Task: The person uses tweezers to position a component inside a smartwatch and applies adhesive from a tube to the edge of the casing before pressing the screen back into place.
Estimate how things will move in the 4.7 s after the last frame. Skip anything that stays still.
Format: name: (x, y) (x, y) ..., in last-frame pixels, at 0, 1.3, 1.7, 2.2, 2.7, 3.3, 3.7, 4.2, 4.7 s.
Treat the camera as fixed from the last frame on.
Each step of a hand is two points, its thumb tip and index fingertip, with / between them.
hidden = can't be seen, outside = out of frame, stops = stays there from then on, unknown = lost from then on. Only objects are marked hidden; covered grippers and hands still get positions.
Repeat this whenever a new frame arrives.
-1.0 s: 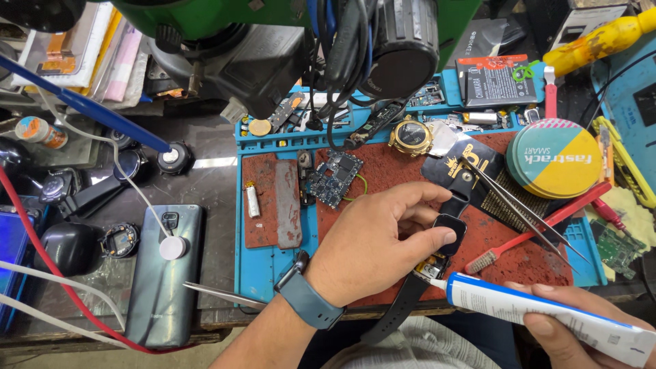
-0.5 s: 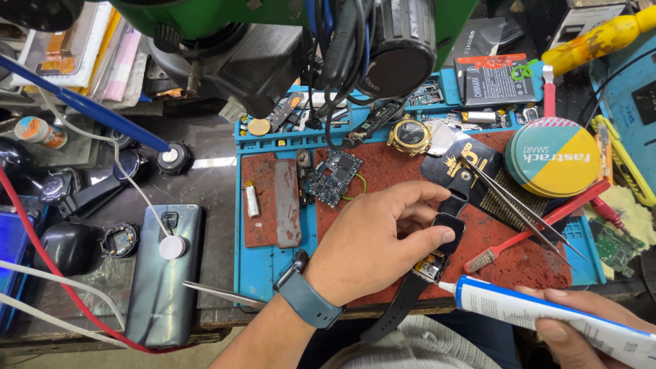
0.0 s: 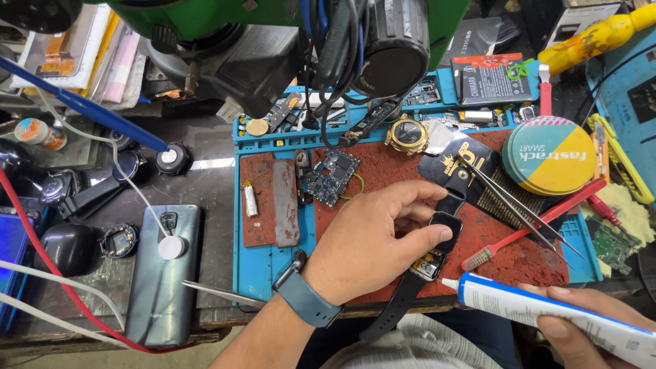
white and blue adhesive tube: (559, 318) (542, 248) (511, 232) stops
left hand: (445, 235)/(439, 196) (435, 261)/(446, 224) (437, 268)/(446, 223) (431, 271)/(444, 224) (429, 274)/(443, 222) (426, 278)/(443, 220) (427, 277)/(449, 210) (446, 272)/(427, 214) (444, 288)/(425, 254)
right hand: (550, 309)/(557, 291) (558, 243)/(589, 238) (464, 277)/(475, 247) (457, 276)/(458, 247) (453, 278)/(453, 254) (448, 276)/(449, 252) (444, 276)/(447, 251) (466, 293)/(480, 282) (475, 306)/(486, 288)

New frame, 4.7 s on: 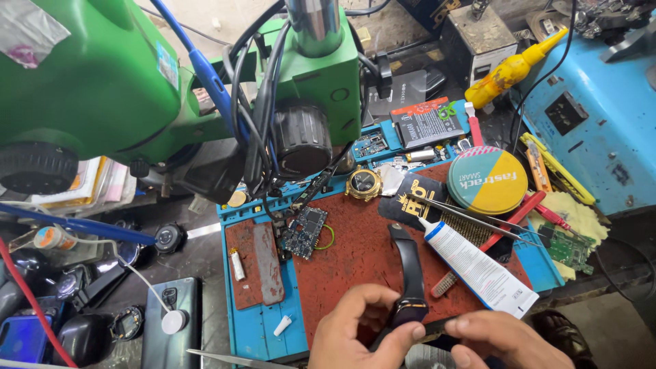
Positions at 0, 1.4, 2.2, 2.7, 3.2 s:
black smartwatch with black strap: (409, 310) (399, 315) (385, 303) (388, 303) (401, 305)
left hand: (417, 331)/(397, 299) (393, 338)/(385, 312) (376, 309)/(376, 289) (383, 308)/(379, 285) (393, 313)/(391, 287)
right hand: (456, 341)/(461, 322) (416, 332)/(413, 315) (413, 332)/(405, 294) (413, 309)/(406, 296) (416, 288)/(409, 272)

